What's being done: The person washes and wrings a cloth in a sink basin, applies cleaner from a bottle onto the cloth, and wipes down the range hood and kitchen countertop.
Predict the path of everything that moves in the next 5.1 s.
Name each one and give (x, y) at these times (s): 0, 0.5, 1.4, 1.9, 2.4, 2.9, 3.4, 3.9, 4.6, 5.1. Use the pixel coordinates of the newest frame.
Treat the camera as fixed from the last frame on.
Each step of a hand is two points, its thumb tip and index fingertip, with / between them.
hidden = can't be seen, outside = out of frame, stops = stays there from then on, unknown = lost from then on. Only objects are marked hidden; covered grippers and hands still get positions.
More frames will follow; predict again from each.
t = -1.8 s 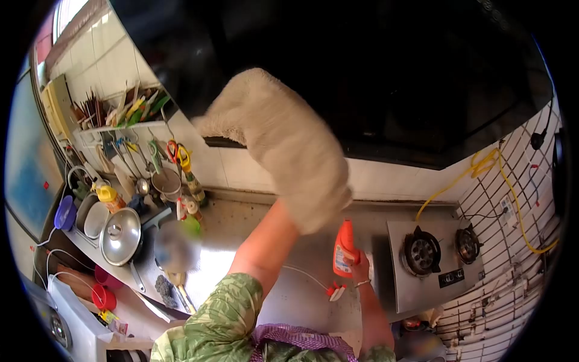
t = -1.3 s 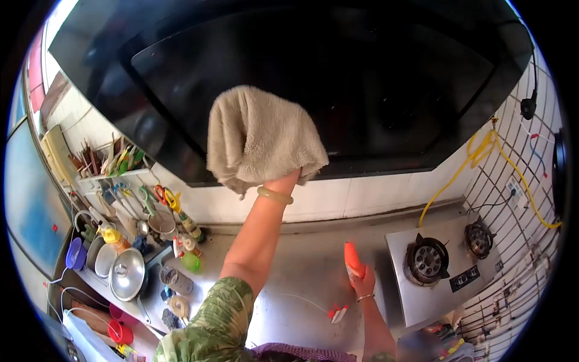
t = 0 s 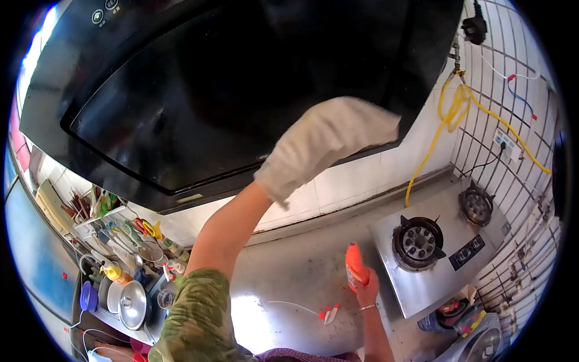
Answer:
beige cleaning cloth: (323, 140) (377, 74) (232, 267) (235, 291) (220, 305) (210, 304) (204, 308) (184, 309) (65, 154) (59, 147)
orange cleaner bottle: (356, 266) (359, 266) (355, 272) (297, 295) (282, 302) (272, 301) (269, 303) (256, 303) (271, 297) (285, 308)
left hand: (377, 162)/(378, 173) (419, 91)/(425, 87) (250, 260)/(250, 254) (250, 284)/(247, 281) (235, 292)/(230, 290) (223, 291)/(216, 288) (215, 296)/(209, 291) (191, 293)/(189, 293) (68, 147)/(56, 159) (59, 113)/(47, 122)
right hand: (355, 280)/(364, 269) (357, 279)/(368, 269) (357, 289)/(367, 270) (308, 308)/(309, 286) (291, 308)/(288, 290) (279, 305)/(278, 290) (276, 304)/(274, 290) (265, 312)/(259, 293) (279, 308)/(279, 290) (286, 317)/(292, 299)

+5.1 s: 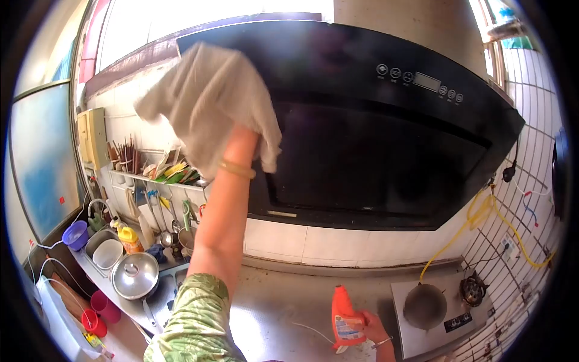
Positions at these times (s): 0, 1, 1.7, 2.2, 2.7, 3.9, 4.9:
beige cleaning cloth: (213, 101) (234, 186) (289, 225) (386, 235) (295, 227) (389, 269) (372, 304)
orange cleaner bottle: (346, 319) (335, 333) (346, 333) (391, 326) (416, 311) (433, 285) (419, 288)
left hand: (237, 73)/(212, 67) (265, 204)/(253, 194) (319, 200)/(310, 192) (409, 227)/(404, 219) (320, 235)/(314, 226) (409, 270)/(402, 260) (400, 290)/(389, 274)
right hand: (349, 325)/(352, 314) (339, 333)/(344, 323) (347, 341)/(352, 332) (393, 335)/(397, 326) (422, 318)/(423, 309) (437, 294)/(439, 280) (428, 286)/(419, 278)

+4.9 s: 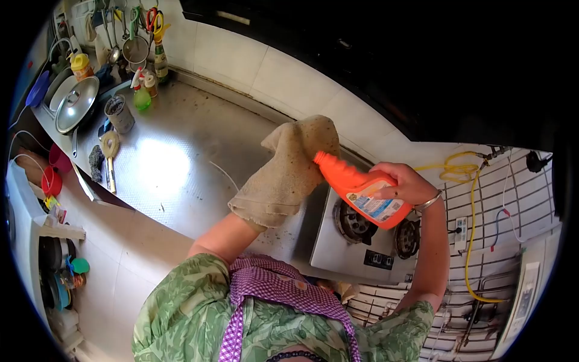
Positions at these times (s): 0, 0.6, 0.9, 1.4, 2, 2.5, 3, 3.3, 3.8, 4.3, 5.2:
beige cleaning cloth: (288, 170) (300, 99) hidden hidden (525, 138) (476, 118) (405, 135) (407, 133) (313, 85) (323, 88) (350, 106)
orange cleaner bottle: (365, 191) (355, 185) (388, 211) (402, 227) (423, 245) (415, 241) (384, 234) (388, 232) (376, 210) (365, 214) (380, 217)
left hand: (338, 173)/(332, 138) (364, 121)/(346, 72) unknown
right hand: (377, 197)/(370, 177) (365, 196)/(364, 171) (393, 224)/(396, 201) (406, 240)/(409, 222) (425, 259)/(426, 241) (417, 255)/(418, 238) (387, 246)/(389, 234) (391, 245)/(391, 232) (381, 224)/(380, 210) (368, 230)/(372, 216) (387, 231)/(389, 214)

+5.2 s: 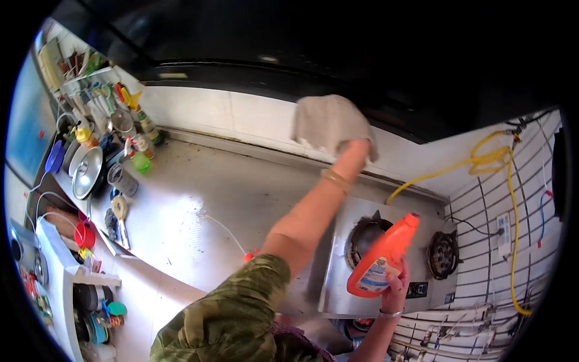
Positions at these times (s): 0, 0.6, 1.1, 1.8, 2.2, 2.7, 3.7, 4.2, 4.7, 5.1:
beige cleaning cloth: (332, 124) (172, 91) (171, 101) (169, 136) (173, 164) (200, 198) (150, 195) hidden hidden hidden
orange cleaner bottle: (382, 258) (300, 190) (288, 200) (272, 232) (265, 228) (260, 206) (250, 201) (331, 240) (321, 243) (331, 233)
left hand: (382, 150)/(381, 142) (196, 84)/(190, 78) (180, 99)/(173, 92) (173, 130)/(167, 118) (162, 147)/(170, 137) (210, 191)/(216, 175) (166, 177)/(157, 152) unknown
right hand: (389, 277)/(396, 250) (307, 208)/(314, 188) (283, 214)/(295, 201) (277, 248)/(287, 223) (269, 251)/(274, 220) (273, 233)/(276, 191) (254, 239)/(264, 187) (305, 269)/(348, 226) (302, 255)/(336, 232) (302, 252)/(336, 232)

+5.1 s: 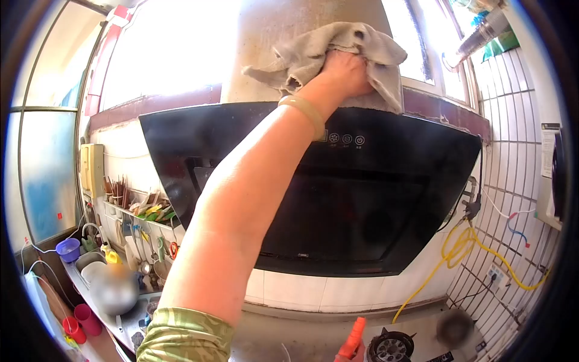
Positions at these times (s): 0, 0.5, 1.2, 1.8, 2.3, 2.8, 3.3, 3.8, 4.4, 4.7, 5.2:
beige cleaning cloth: (339, 59) (256, 43) (345, 52) (256, 94) (351, 154) (181, 162) (196, 240) (237, 272) (216, 265) (258, 281) (336, 287)
orange cleaner bottle: (353, 339) (360, 333) (345, 322) (339, 351) (345, 356) (343, 357) (309, 355) (308, 357) (307, 348) (305, 351) (354, 349)
left hand: (376, 78)/(370, 56) (272, 26)/(260, 25) (382, 53)/(375, 29) (292, 69)/(288, 51) (369, 144)/(368, 120) (215, 153)/(208, 140) (214, 227)/(207, 220) (251, 262)/(245, 256) (233, 246)/(228, 240) (271, 266)/(267, 260) (357, 289)/(356, 281)
right hand: (337, 355)/(356, 339) (346, 349)/(362, 334) (357, 330)/(342, 342) (334, 358)/(347, 345) outside/(351, 349) outside/(350, 348) outside/(315, 348) outside/(316, 352) (295, 356)/(315, 344) outside/(312, 346) (339, 361)/(359, 344)

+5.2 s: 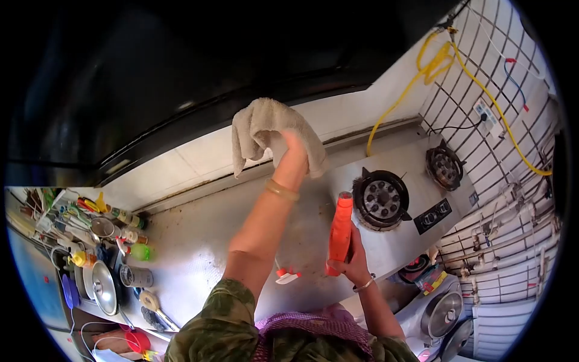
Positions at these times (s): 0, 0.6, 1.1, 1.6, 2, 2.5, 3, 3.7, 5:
beige cleaning cloth: (273, 134) (375, 111) (335, 63) outside (447, 47) (384, 105) (222, 160) (136, 354) outside
orange cleaner bottle: (340, 233) (405, 210) (410, 207) (417, 193) (405, 198) (415, 213) (364, 225) (250, 252) (241, 269)
left hand: (309, 128)/(303, 114) (391, 98)/(390, 87) (400, 96)/(401, 81) outside (439, 30)/(444, 21) (391, 103)/(398, 86) (244, 173)/(236, 153) (145, 355)/(144, 348) outside
right hand: (327, 264)/(345, 220) (395, 232)/(408, 199) (404, 234)/(412, 192) (410, 225)/(419, 179) (396, 228)/(409, 183) (409, 237)/(418, 198) (356, 251)/(370, 208) (251, 269)/(250, 234) (240, 282)/(240, 258)

